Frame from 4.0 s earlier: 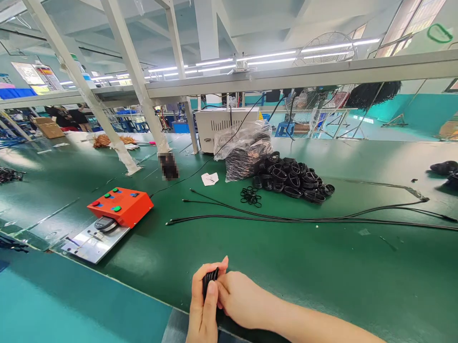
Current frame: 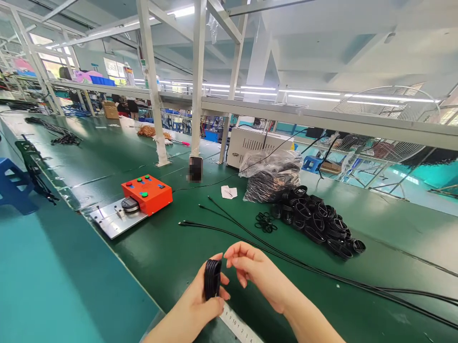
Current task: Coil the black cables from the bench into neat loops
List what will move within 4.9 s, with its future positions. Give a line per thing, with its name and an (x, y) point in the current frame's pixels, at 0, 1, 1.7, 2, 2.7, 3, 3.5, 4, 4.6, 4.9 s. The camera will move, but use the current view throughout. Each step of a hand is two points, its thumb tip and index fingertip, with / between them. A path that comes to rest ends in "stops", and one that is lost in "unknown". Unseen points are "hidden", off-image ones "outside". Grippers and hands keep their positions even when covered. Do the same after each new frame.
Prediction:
coiled black cable: (212, 279) (216, 285) (218, 293) (218, 286) (221, 282) (222, 285) (216, 284) (211, 281) (221, 277) (223, 279)
left hand: (226, 291)/(221, 252) (231, 300)/(226, 264) (230, 325)/(227, 276) (236, 298)/(223, 247) (232, 294)/(229, 258) (231, 299)/(229, 264) (228, 299)/(226, 261) (217, 283)/(220, 254) (227, 288)/(217, 247) (228, 292)/(225, 254)
right hand: (234, 260)/(231, 255) (228, 298)/(230, 304) (229, 265)/(226, 277) (227, 262)/(234, 278) (222, 269)/(237, 281) (225, 274)/(239, 287) (217, 282)/(229, 283) (227, 251)/(229, 274) (225, 259)/(239, 274) (223, 273)/(238, 281)

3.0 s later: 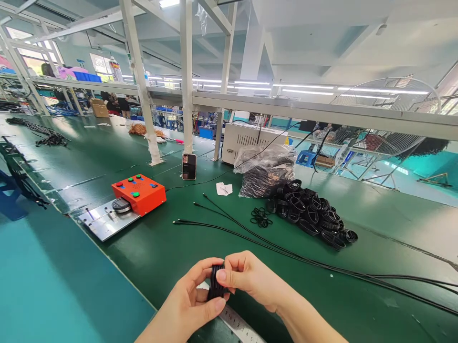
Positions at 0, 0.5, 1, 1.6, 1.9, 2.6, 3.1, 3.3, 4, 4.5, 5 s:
coiled black cable: (216, 282) (210, 281) (205, 279) (215, 274) (217, 276) (215, 279) (213, 281) (212, 279) (213, 283) (215, 276) (217, 281)
left hand: (224, 296)/(223, 261) (222, 295)/(220, 258) (211, 281)/(214, 251) (221, 285)/(212, 245) (223, 289)/(219, 252) (218, 295)/(220, 258) (216, 295)/(217, 257) (217, 295)/(217, 256) (224, 295)/(220, 258) (223, 286)/(214, 251) (226, 294)/(215, 249)
right hand: (217, 272)/(233, 284) (210, 279)/(223, 280) (220, 248)/(223, 271) (218, 257)/(234, 270) (216, 270)/(232, 277) (218, 278)/(230, 281) (217, 273)/(232, 283) (211, 273)/(228, 283) (211, 267)/(229, 284) (227, 264)/(214, 251) (231, 271)/(224, 263)

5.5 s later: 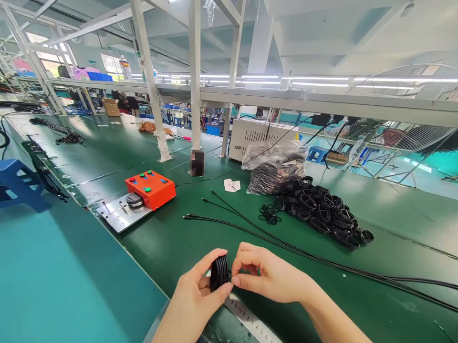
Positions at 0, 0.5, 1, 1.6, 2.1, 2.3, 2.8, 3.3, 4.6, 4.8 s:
coiled black cable: (220, 273) (220, 273) (215, 281) (223, 271) (223, 272) (220, 267) (218, 282) (216, 277) (221, 284) (221, 281)
left hand: (233, 282)/(227, 251) (229, 288)/(225, 252) (209, 288)/(215, 244) (234, 282)/(225, 241) (231, 281)/(229, 248) (227, 274)/(224, 244) (221, 264)/(230, 264) (221, 282)/(221, 247) (234, 307)/(231, 264) (237, 297)/(233, 259)
right hand: (234, 283)/(236, 283) (236, 268)/(242, 274) (238, 251)/(237, 263) (229, 254)/(241, 269) (224, 253)/(234, 272) (225, 288)/(230, 245) (211, 309)/(207, 257) (220, 310)/(221, 234) (226, 275)/(223, 287) (227, 268)/(220, 280)

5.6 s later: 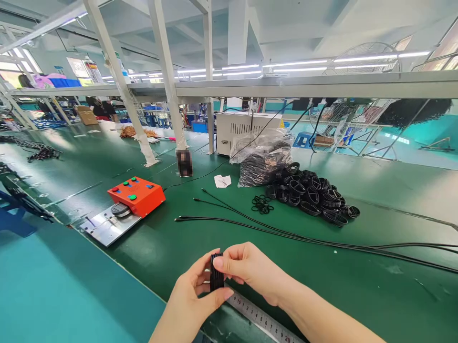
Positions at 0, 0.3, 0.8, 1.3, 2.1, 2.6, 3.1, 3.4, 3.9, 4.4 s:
left hand: (230, 286)/(220, 248) (206, 256)/(218, 251) (210, 258)/(215, 246) (219, 276)/(214, 242) (230, 284)/(221, 251) (231, 291)/(224, 253) (226, 291)/(220, 254) (224, 289)/(219, 253) (220, 278)/(215, 245) (211, 267)/(210, 241)
right hand: (213, 256)/(231, 273) (223, 238)/(227, 260) (221, 239)/(222, 262) (223, 265)/(223, 262) (227, 271)/(231, 273) (216, 279)/(232, 277) (217, 280)/(230, 279) (214, 269)/(227, 277) (213, 316)/(202, 246) (209, 313)/(208, 237)

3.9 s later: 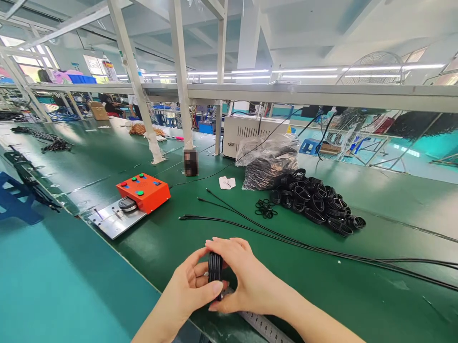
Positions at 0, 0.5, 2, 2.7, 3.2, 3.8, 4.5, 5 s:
coiled black cable: (215, 273) (216, 270) (220, 290) (222, 262) (226, 264) (225, 275) (355, 215) hidden
left hand: (223, 278)/(218, 245) (215, 266)/(214, 241) (225, 307)/(226, 253) (215, 252)/(217, 250) (225, 270)/(221, 250) (229, 286)/(226, 252) unknown
right hand: (214, 315)/(206, 245) (211, 313)/(212, 236) (228, 275)/(215, 273) (231, 242)/(239, 258) (231, 235)/(236, 255) (225, 260)/(243, 268) (322, 212)/(326, 214) (322, 215)/(319, 213)

